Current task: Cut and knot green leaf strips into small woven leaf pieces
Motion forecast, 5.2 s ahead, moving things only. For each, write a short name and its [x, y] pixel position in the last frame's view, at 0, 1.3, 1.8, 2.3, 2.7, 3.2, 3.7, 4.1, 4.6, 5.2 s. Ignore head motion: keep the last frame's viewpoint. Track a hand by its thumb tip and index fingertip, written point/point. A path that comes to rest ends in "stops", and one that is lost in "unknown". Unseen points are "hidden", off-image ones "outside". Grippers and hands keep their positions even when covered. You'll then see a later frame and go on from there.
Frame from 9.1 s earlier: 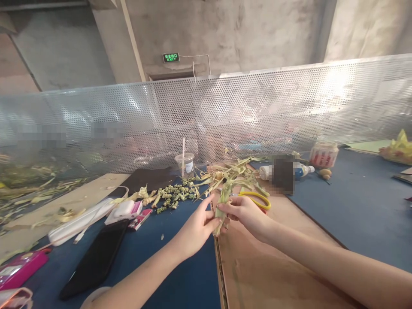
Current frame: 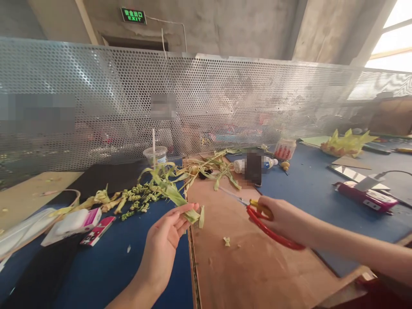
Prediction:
bunch of green leaf strips: [175, 197] [186, 199] [183, 195] [197, 202] [205, 202] [187, 197] [186, 198] [187, 199] [189, 200] [192, 204]
scissors with red and yellow handles: [265, 218] [267, 203] stops
left hand: [183, 213]/[193, 205] [190, 219]/[196, 223] [199, 221]/[200, 219] [205, 227]/[207, 222] [206, 232]/[209, 217] [193, 215]/[185, 195] [193, 218]/[180, 195] [192, 217]/[191, 203] [193, 217]/[185, 199] [195, 214]/[197, 208]

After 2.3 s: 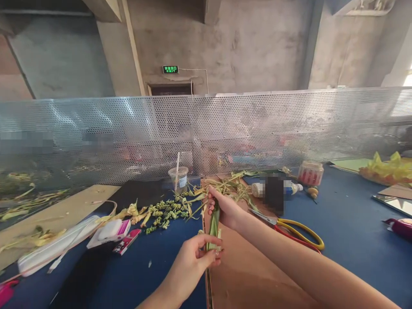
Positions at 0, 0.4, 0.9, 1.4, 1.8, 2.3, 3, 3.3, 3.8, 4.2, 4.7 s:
bunch of green leaf strips: [214, 221] [222, 222] [205, 215] [204, 217] [205, 218] [207, 219] [210, 223] stops
left hand: [222, 249]/[223, 245] [223, 255]/[226, 239] [210, 234]/[204, 214] [210, 237]/[199, 213] [209, 237]/[208, 222] [210, 237]/[203, 218] [212, 234]/[214, 229] [212, 238]/[214, 232] [215, 241]/[219, 237] [217, 244]/[220, 238] [213, 242]/[216, 238]
right hand: [210, 188]/[211, 197] [220, 184]/[229, 194] [244, 164]/[245, 165] [205, 218]/[209, 215] [209, 215]/[213, 219] [214, 216]/[217, 212] [218, 212]/[217, 209] [216, 215]/[213, 202] [219, 219]/[217, 191] [219, 213]/[219, 189] [217, 213]/[218, 189]

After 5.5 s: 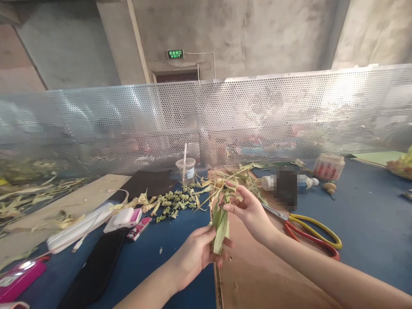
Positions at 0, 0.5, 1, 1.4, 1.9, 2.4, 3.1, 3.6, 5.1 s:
bunch of green leaf strips: [220, 223] [220, 220] [218, 218] [219, 217] [217, 214] [216, 215] [215, 214] [215, 215] [219, 210]
left hand: [219, 227]/[226, 233] [223, 233]/[230, 234] [220, 229]/[229, 232] [223, 235]/[229, 235] [223, 234]/[228, 234] [225, 237]/[230, 239] [222, 231]/[230, 229] [222, 230]/[231, 226] [216, 221]/[229, 223]
right hand: [226, 205]/[226, 186] [225, 207]/[226, 187] [222, 215]/[228, 184] [222, 214]/[224, 192] [220, 222]/[224, 195] [223, 225]/[223, 196] [218, 224]/[224, 229] [217, 227]/[221, 231] [218, 222]/[220, 228]

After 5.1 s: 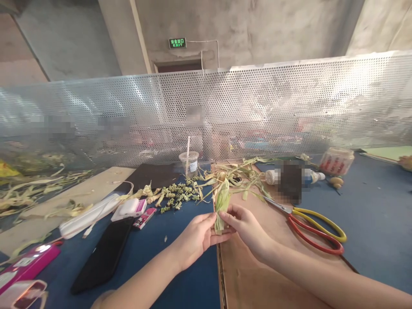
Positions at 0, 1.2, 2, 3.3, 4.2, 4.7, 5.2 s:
bunch of green leaf strips: [222, 202] [225, 207] [226, 205] [237, 212] [233, 220] [237, 228] [232, 233]
left hand: [219, 213]/[232, 215] [222, 216]/[233, 211] [226, 225]/[229, 212] [235, 239]/[235, 250] [252, 231]/[245, 228] [246, 221]/[249, 238] [251, 235]/[249, 214]
right hand: [222, 213]/[223, 219] [221, 213]/[222, 216] [223, 210]/[223, 216] [232, 192]/[236, 204] [232, 198]/[233, 207] [240, 180]/[254, 198] [229, 179]/[244, 203]

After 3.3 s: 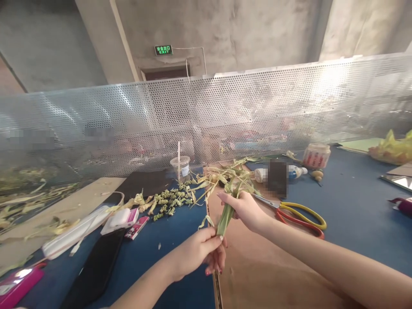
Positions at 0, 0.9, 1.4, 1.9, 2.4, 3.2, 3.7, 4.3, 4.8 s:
bunch of green leaf strips: [227, 212] [222, 220] [227, 227] [221, 232] [200, 230] [179, 210] [183, 217] [189, 213] [211, 207]
small bundle of black string: hidden hidden hidden hidden hidden hidden hidden [228, 174] [234, 204]
left hand: [226, 237]/[226, 249] [240, 228]/[234, 226] [235, 220]/[238, 235] [237, 232]/[237, 213] [227, 229]/[215, 227] [194, 190]/[182, 213] [204, 196]/[192, 217] [208, 190]/[208, 204] [230, 183]/[231, 193]
right hand: [220, 193]/[226, 204] [220, 198]/[222, 207] [227, 181]/[241, 197] [215, 181]/[231, 203] [206, 182]/[218, 204] [222, 180]/[222, 178] [224, 164]/[223, 164] [223, 169]/[221, 173] [232, 185]/[229, 189]

